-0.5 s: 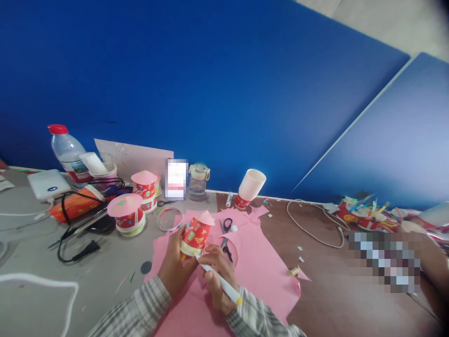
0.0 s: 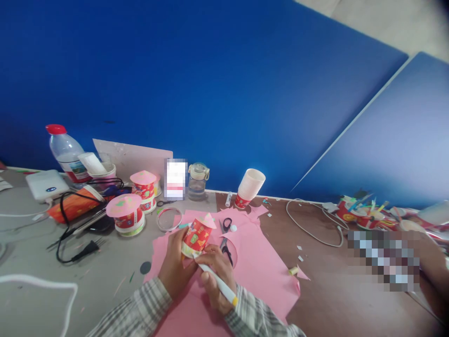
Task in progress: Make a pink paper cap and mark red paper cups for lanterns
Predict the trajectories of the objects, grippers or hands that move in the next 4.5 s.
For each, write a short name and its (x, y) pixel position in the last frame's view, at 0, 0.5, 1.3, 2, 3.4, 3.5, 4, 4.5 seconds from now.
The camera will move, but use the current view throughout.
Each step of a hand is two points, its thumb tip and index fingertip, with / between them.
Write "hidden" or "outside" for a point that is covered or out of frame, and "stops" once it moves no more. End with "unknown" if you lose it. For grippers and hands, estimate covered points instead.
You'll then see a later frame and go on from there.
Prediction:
right hand: (207, 275)/(193, 261) (209, 268)/(196, 258) (204, 273)/(191, 263) (206, 275)/(191, 265) (209, 268)/(201, 254) (209, 268)/(201, 256) stops

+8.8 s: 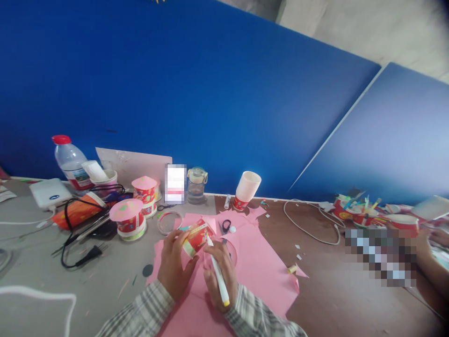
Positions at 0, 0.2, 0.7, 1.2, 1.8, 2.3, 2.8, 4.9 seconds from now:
red paper cup with pink cap: (198, 237) (198, 237) (198, 238) (200, 236) (199, 245) (198, 247) (195, 247) (195, 245)
white marker with yellow end: (218, 272) (218, 273) (217, 273) (217, 270) (218, 274) (219, 271) (226, 256) (214, 270)
left hand: (196, 255)/(187, 231) (195, 254)/(187, 230) (195, 255)/(184, 230) (200, 259)/(187, 229) (193, 256)/(191, 234) (186, 261)/(193, 237) (185, 260)/(187, 229) unknown
right hand: (207, 271)/(206, 250) (207, 272)/(206, 251) (205, 270)/(208, 249) (206, 267)/(209, 246) (207, 263)/(205, 248) (208, 262)/(205, 249) (218, 248)/(214, 236) (206, 260)/(200, 257)

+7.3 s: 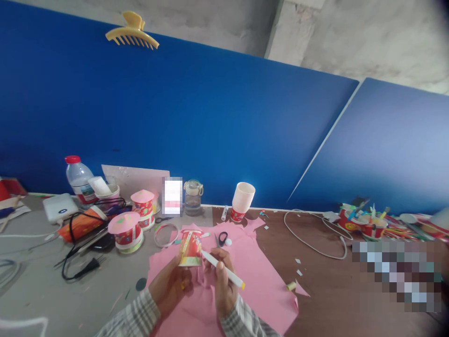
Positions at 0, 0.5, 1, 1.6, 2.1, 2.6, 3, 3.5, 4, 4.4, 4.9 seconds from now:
right hand: (222, 262)/(212, 253) (210, 262)/(209, 259) (212, 259)/(209, 260) (216, 256)/(211, 256) (216, 257)/(211, 256) (214, 258)/(209, 260) (216, 255)/(212, 255) (216, 256)/(211, 257) (215, 258)/(210, 258) (216, 256)/(210, 253) (212, 258)/(207, 255)

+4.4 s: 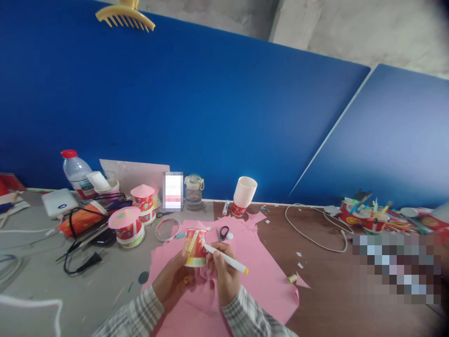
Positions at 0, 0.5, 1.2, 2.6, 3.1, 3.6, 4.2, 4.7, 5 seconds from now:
white marker with yellow end: (226, 258) (224, 259) (223, 261) (220, 268) (223, 265) (220, 268) (224, 263) (221, 268) (221, 268)
right hand: (218, 250)/(212, 247) (214, 252)/(208, 249) (214, 254)/(209, 252) (209, 261)/(204, 258) (211, 258)/(206, 255) (209, 261)/(204, 259) (212, 255)/(207, 253) (210, 260)/(204, 258) (210, 260)/(205, 256)

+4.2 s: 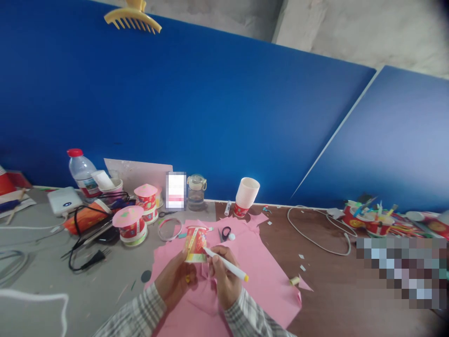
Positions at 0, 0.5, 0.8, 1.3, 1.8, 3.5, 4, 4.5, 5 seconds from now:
red paper cup with pink cap: (196, 244) (196, 244) (197, 245) (197, 245) (195, 244) (190, 243) (190, 242) (184, 238) (176, 235)
white marker with yellow end: (227, 263) (223, 267) (223, 268) (222, 267) (223, 267) hidden (226, 259) (237, 249) hidden
left hand: (186, 250)/(195, 254) (186, 250)/(194, 256) (187, 250)/(196, 256) (187, 251)/(196, 256) (185, 250)/(193, 256) (182, 248)/(196, 250) (178, 244)/(191, 249) (170, 240)/(184, 245) (163, 238)/(179, 241)

